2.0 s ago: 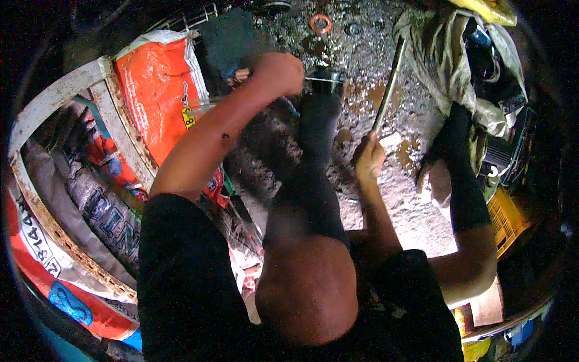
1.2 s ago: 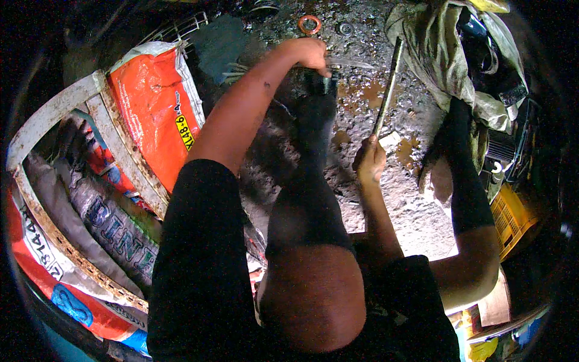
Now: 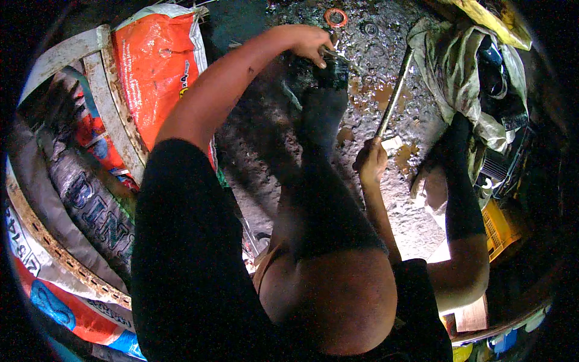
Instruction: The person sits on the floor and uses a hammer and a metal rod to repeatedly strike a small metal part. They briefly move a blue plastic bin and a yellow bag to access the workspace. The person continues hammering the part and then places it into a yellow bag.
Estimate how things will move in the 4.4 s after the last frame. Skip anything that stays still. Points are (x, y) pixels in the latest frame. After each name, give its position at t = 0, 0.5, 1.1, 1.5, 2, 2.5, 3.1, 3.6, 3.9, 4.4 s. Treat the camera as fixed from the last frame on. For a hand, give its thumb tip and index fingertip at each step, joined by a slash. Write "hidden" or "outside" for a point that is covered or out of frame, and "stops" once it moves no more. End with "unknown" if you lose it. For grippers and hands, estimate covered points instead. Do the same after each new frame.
knife: (333, 54) (311, 66) (313, 63) (317, 62) (319, 60) (320, 59) (313, 62) (314, 62) (312, 68) (326, 33)
long metal rod: (394, 97) (389, 96) (369, 91) (356, 87) (356, 74) (370, 84) (389, 94) (377, 90) (404, 82) (397, 76)
left hand: (322, 67)/(327, 52) (294, 74)/(297, 60) (300, 73)/(298, 62) (305, 71)/(302, 62) (304, 69)/(302, 58) (298, 63)/(299, 55) (292, 64)/(295, 58) (295, 68)/(294, 57) (295, 75)/(289, 65) (325, 63)/(310, 50)
right hand: (377, 139)/(368, 153) (369, 143)/(360, 149) (357, 143)/(348, 150) (350, 142)/(348, 141) (346, 138)/(355, 131) (352, 138)/(350, 138) (358, 138)/(348, 136) (358, 129)/(352, 132) (383, 121)/(374, 130) (379, 119)/(371, 131)

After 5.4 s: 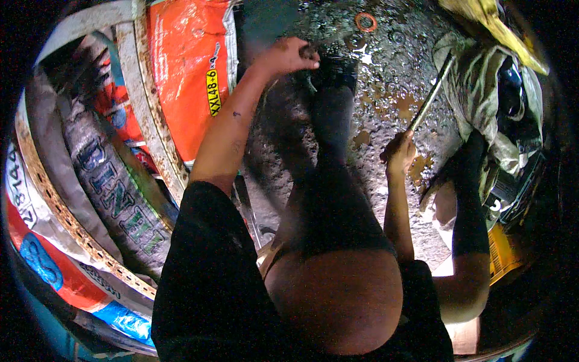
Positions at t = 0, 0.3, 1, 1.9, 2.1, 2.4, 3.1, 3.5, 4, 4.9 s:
knife: (315, 54) (322, 72) (338, 65) (342, 66) (343, 67) (349, 62) (342, 54) (325, 53) (342, 59) (347, 56)
long metal rod: (430, 98) (425, 96) (402, 91) (394, 92) (391, 92) (389, 89) (429, 106) (418, 109) (397, 100) (384, 95)
left hand: (315, 69)/(314, 56) (304, 78)/(310, 66) (321, 73)/(328, 57) (319, 68)/(330, 56) (322, 68)/(325, 62) (332, 63)/(328, 57) (322, 57)/(318, 52) (307, 55)/(302, 50) (320, 55)/(323, 48) (332, 56)/(329, 46)
right hand: (411, 130)/(398, 146) (410, 132)/(399, 148) (387, 140)/(377, 151) (381, 139)/(370, 151) (378, 140)/(367, 147) (370, 141)/(362, 142) (396, 144)/(380, 153) (391, 143)/(374, 149) (375, 142)/(362, 141) (365, 140)/(354, 146)

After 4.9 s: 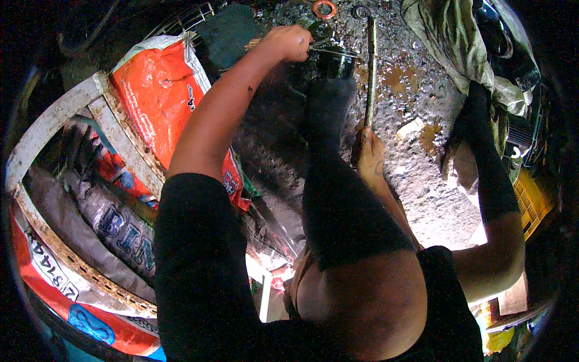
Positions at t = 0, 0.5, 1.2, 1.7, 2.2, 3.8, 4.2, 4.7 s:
knife: (322, 49) (316, 48) (317, 47) (313, 47) (311, 2) (316, 55) (310, 55) (303, 59)
long metal rod: (372, 76) (375, 68) (381, 68) (357, 74) (417, 76) (386, 73) stops
left hand: (307, 54)/(301, 44) (305, 57)/(298, 47) (300, 52)/(293, 45) (290, 49)/(291, 45) (313, 33)/(299, 27) (295, 63)/(299, 48) (290, 63)/(294, 46) (282, 72)/(290, 49)
right hand: (366, 128)/(358, 136) (360, 131)/(356, 133) (361, 130)/(356, 135) (355, 129)/(348, 138) (394, 114)/(380, 133) (377, 123)/(364, 133) (375, 120)/(362, 130) (379, 118)/(371, 136)

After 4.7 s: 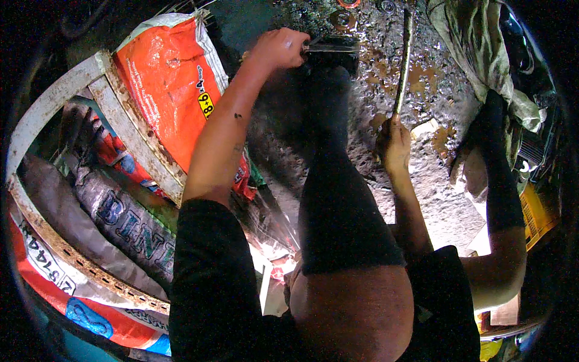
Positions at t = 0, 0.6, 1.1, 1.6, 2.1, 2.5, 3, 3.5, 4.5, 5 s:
knife: (319, 47) (322, 47) (324, 42) (324, 41) (329, 37) (327, 36) (330, 35) (346, 23) (339, 46) (316, 45)
long metal rod: (404, 66) (392, 64) (394, 63) (397, 56) (387, 56) (407, 64) (381, 56) (449, 63) (434, 62) (424, 65)
left hand: (297, 58)/(306, 35) (301, 52)/(310, 36) (309, 51)/(312, 37) (309, 48)/(309, 40) (310, 47)/(308, 38) (305, 45)/(303, 37) (304, 41)/(304, 35) (347, 38)/(337, 25) (316, 39)/(339, 30) (313, 60)/(305, 45)
right hand: (395, 115)/(385, 132) (386, 117)/(377, 136) (388, 117)/(378, 136) (374, 125)/(372, 123) (378, 121)/(378, 119) (376, 122)/(372, 121) (378, 112)/(377, 120) (426, 109)/(413, 127) (416, 112)/(403, 125) (411, 113)/(400, 129)

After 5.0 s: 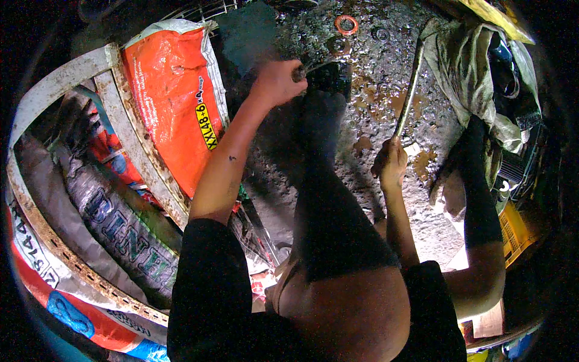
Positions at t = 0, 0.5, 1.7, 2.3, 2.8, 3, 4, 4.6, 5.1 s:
knife: (310, 68) (321, 70) (321, 59) (320, 61) (321, 59) (326, 58) (328, 55) (352, 20) (344, 59)
long metal rod: (411, 92) (402, 86) (398, 71) (396, 78) (339, 79) (350, 74) (389, 69) (427, 85) (440, 89)
left hand: (307, 82)/(300, 66) (306, 77)/(307, 60) (300, 62)/(298, 56) (298, 64)/(299, 57) (306, 63)/(307, 56) (305, 62)/(309, 54) (306, 54)/(306, 50) (345, 55)/(324, 47) (329, 72)/(332, 56)
right hand: (395, 137)/(383, 152) (388, 136)/(380, 151) (372, 137)/(361, 146) (369, 145)/(359, 152) (350, 134)/(356, 133) (351, 133)/(355, 132) (363, 139)/(360, 140) (401, 133)/(390, 143) (413, 132)/(401, 143)

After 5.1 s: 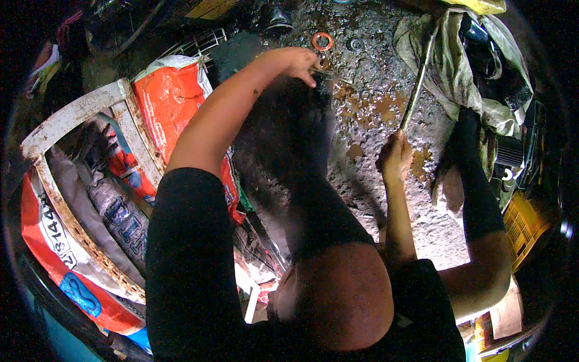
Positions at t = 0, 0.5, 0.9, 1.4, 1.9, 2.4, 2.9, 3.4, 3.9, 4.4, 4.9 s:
knife: (326, 73) (299, 53) (301, 85) (303, 82) (304, 76) (304, 75) (307, 75) (332, 65) (352, 72) (359, 70) (339, 65)
long metal rod: (418, 85) (402, 84) (390, 86) (358, 82) (388, 84) (364, 74) (376, 85) (421, 91) (455, 120) (471, 138) (430, 114)
left hand: (313, 87)/(315, 72) (297, 84)/(294, 71) (283, 94)/(290, 79) (285, 89)/(287, 81) (285, 86)/(284, 80) (284, 77)/(285, 73) (294, 82)/(288, 74) (324, 83)/(310, 66) (345, 86)/(335, 66) (352, 88)/(336, 70) (341, 77)/(332, 61)
right hand: (398, 131)/(388, 144) (392, 134)/(385, 149) (383, 136)/(377, 149) (349, 148)/(348, 150) (350, 147)/(345, 152) (353, 130)/(348, 143) (361, 137)/(355, 144) (401, 137)/(386, 148) (426, 147)/(410, 157) (444, 155)/(428, 162) (407, 148)/(391, 160)

